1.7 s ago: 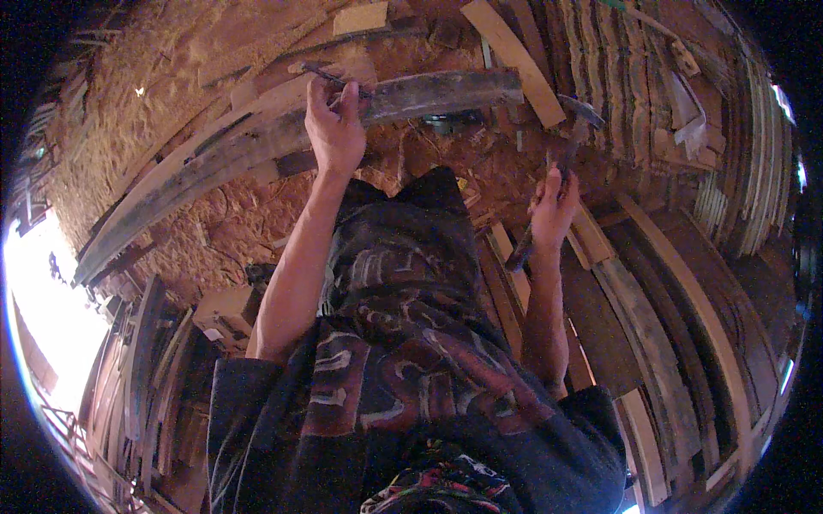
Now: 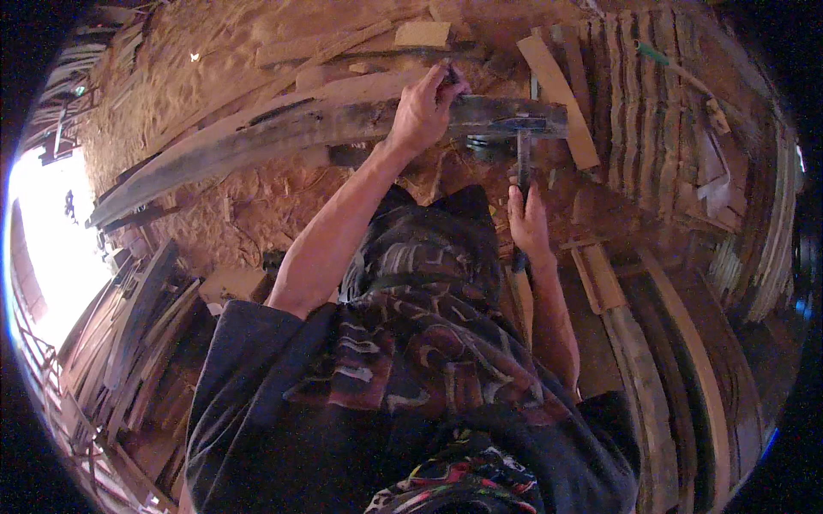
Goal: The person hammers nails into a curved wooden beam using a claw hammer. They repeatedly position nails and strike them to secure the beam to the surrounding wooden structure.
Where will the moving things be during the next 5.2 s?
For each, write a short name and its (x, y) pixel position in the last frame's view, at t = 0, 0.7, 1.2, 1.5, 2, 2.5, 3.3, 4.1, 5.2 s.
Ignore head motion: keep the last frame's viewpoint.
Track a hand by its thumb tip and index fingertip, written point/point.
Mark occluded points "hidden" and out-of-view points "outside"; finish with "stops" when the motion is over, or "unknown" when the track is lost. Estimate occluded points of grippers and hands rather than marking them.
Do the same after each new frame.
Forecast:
hammer with wooden handle: (523, 164) (525, 155) (612, 120) (569, 96) (556, 121) (600, 150) (584, 154) (618, 105) (582, 142)
thin metal nail punch: (454, 77) (462, 86) (470, 81) (472, 86) (475, 87) (508, 85) (488, 70) (492, 75) (434, 43)
left hand: (458, 84)/(456, 77) (468, 92)/(470, 79) (463, 94)/(476, 79) (464, 96)/(480, 82) (473, 97)/(481, 86) (492, 93)/(499, 86) (491, 79)/(486, 71) (490, 87)/(495, 75) (444, 50)/(437, 48)
right hand: (512, 190)/(516, 182) (520, 188)/(518, 180) (580, 180)/(583, 157) (568, 162)/(582, 138) (554, 170)/(567, 151) (580, 179)/(574, 166) (567, 189)/(563, 176) (587, 149)/(592, 127) (568, 171)/(562, 162)

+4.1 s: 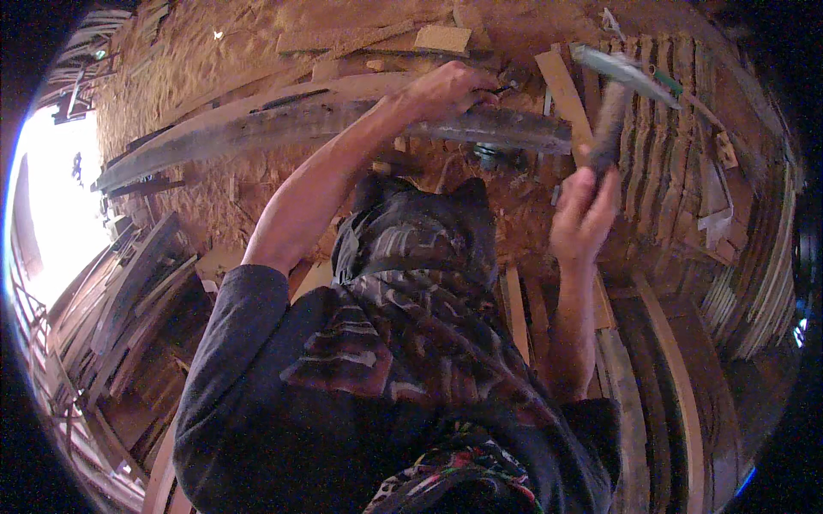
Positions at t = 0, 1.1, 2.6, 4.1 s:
hammer with wooden handle: (610, 126) (574, 161) (486, 70) (531, 111)
thin metal nail punch: (492, 90) (441, 55) (467, 90) (428, 75)
left hand: (489, 102)/(496, 90) (450, 62)/(444, 60) (472, 99)/(472, 95) (435, 82)/(438, 72)
right hand: (574, 167)/(583, 147) (557, 188)/(553, 180) (517, 92)/(525, 66) (518, 181)/(528, 157)

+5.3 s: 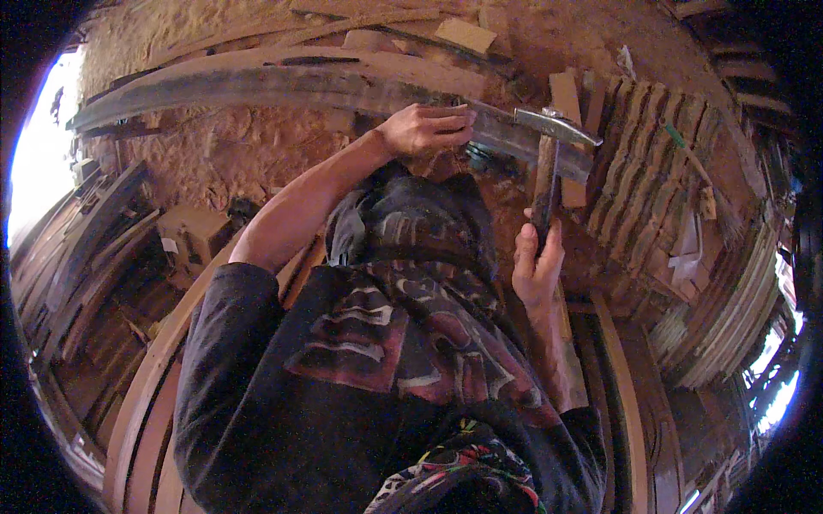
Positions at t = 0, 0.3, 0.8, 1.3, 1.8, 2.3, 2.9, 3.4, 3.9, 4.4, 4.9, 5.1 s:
hammer with wooden handle: (545, 173) (539, 182) (544, 179) (545, 167) (639, 155) (520, 123) (559, 171) (558, 163) (560, 143) (527, 125) (583, 144) (559, 138)
thin metal nail punch: (460, 113) (461, 112) (452, 68) (458, 71) (465, 81) (459, 77) (435, 60) (461, 69) (471, 73) (474, 81) (475, 80) (483, 78)
left hand: (447, 143)/(470, 132) (440, 157)/(461, 146) (446, 66)/(457, 61) (458, 80)/(462, 72) (463, 88)/(476, 78) (455, 90)/(466, 80) (428, 58)/(433, 52) (467, 76)/(470, 70) (475, 83)/(480, 75) (471, 90)/(481, 81) (472, 88)/(485, 80) (500, 96)/(494, 87)
right hand: (528, 226)/(528, 212) (521, 231)/(522, 217) (524, 229)/(526, 213) (530, 219)/(536, 201) (557, 209)/(570, 187) (519, 187)/(535, 168) (536, 219)/(536, 210) (537, 211)/(535, 202) (541, 200)/(543, 184) (526, 183)/(540, 170) (547, 187)/(562, 171) (543, 192)/(554, 181)

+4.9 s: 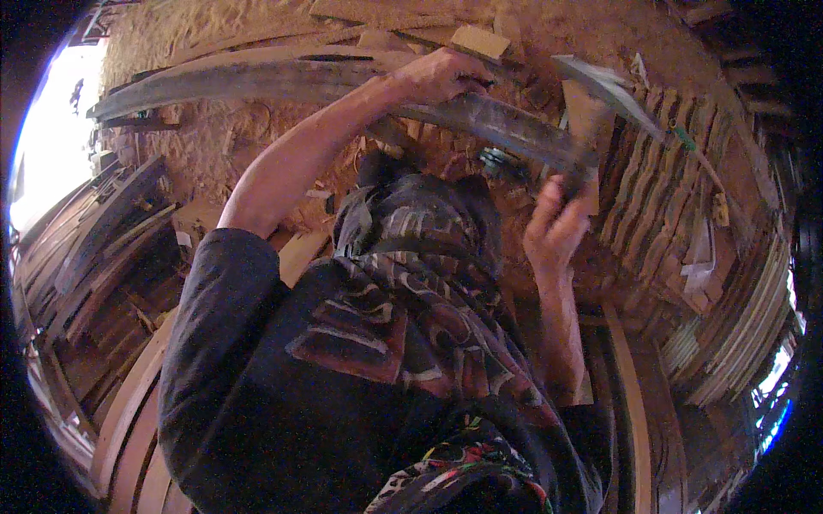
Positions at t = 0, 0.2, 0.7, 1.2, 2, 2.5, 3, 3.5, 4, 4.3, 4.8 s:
hammer with wooden handle: (583, 139) (562, 135) (605, 204) (590, 195) (562, 206) (569, 220) (567, 219) (547, 200) (541, 198) (545, 190) (535, 175)
thin metal nail punch: (478, 82) (485, 79) hidden hidden hidden hidden hidden (376, 133) (432, 74) (429, 73) (425, 77)
left hand: (476, 90)/(488, 82) (501, 96)/(497, 88) (540, 141)/(523, 138) (530, 139)/(525, 132) (536, 145)/(522, 134) (542, 155)/(556, 136) (486, 132)/(476, 99) (453, 138)/(454, 111) (437, 82)/(444, 77) (431, 86)/(436, 82) (426, 92)/(425, 87)
right hand: (548, 182)/(564, 167) (547, 190)/(559, 179) (574, 240)/(569, 238) (561, 231)/(557, 226) (534, 230)/(528, 227) (540, 244)/(531, 244) (538, 235)/(534, 233) (521, 228)/(515, 229) (518, 220)/(515, 218) (518, 220)/(515, 219) (510, 220)/(510, 211)

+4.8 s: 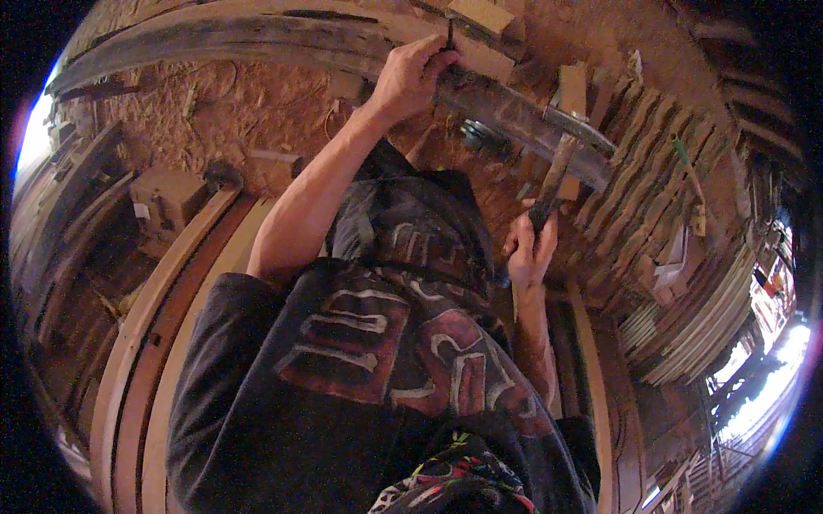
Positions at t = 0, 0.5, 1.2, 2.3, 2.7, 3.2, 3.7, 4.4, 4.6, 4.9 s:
hammer with wooden handle: (557, 171) (537, 127) (730, 215) (670, 150) (580, 82) (570, 81) (554, 78) (574, 138) (579, 134) (636, 200)
thin metal nail punch: (450, 41) (452, 52) (457, 64) (462, 64) (452, 57) (451, 40) (425, 30) (466, 51) (471, 52) (496, 66)
left hand: (449, 59)/(448, 53) (445, 68)/(452, 55) (446, 74)/(459, 59) (455, 79)/(464, 66) (465, 61)/(461, 46) (461, 31)/(454, 36) outside/(411, 4) (469, 58)/(468, 55) (473, 60)/(475, 55) (493, 75)/(499, 67)
right hand: (525, 215)/(524, 204) (537, 210)/(552, 179) (577, 227)/(589, 183) (566, 192)/(580, 176) (545, 119)/(561, 115) (525, 106)/(544, 109) (514, 104)/(534, 111) (529, 170)/(533, 159) (538, 178)/(541, 163) (569, 225)/(569, 188)

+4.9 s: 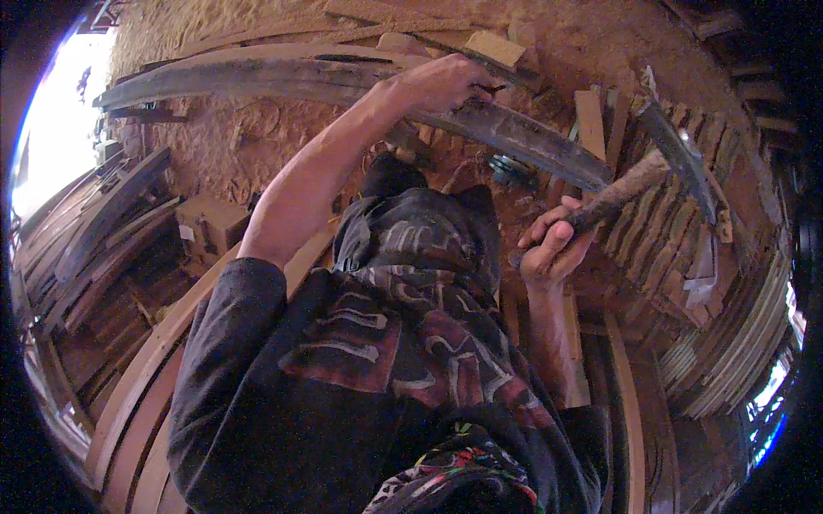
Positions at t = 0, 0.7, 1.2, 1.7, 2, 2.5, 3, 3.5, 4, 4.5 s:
hammer with wooden handle: (626, 188) (582, 161) (594, 164) (531, 150) (633, 218) (539, 141) (596, 136) (616, 136) (612, 136) (614, 146)
thin metal nail punch: (489, 89) (484, 84) (487, 87) (476, 96) (475, 98) (474, 97) (476, 95) (438, 102) (400, 112) (364, 123)
left hand: (486, 97)/(492, 90) (480, 93)/(485, 86) (479, 95)/(493, 87) (471, 102)/(485, 95) (466, 106)/(480, 98) (464, 105)/(474, 98) (489, 111)/(489, 97) (512, 103)/(501, 119) (511, 145)/(496, 144) (438, 112)/(428, 96)
right hand: (561, 220)/(561, 189) (548, 222)/(546, 203) (543, 211)/(556, 189) (523, 209)/(536, 201) (553, 229)/(555, 209) (536, 204)/(549, 184) (569, 170)/(587, 163) (578, 152)/(589, 160) (566, 153)/(579, 159) (573, 156)/(585, 169)

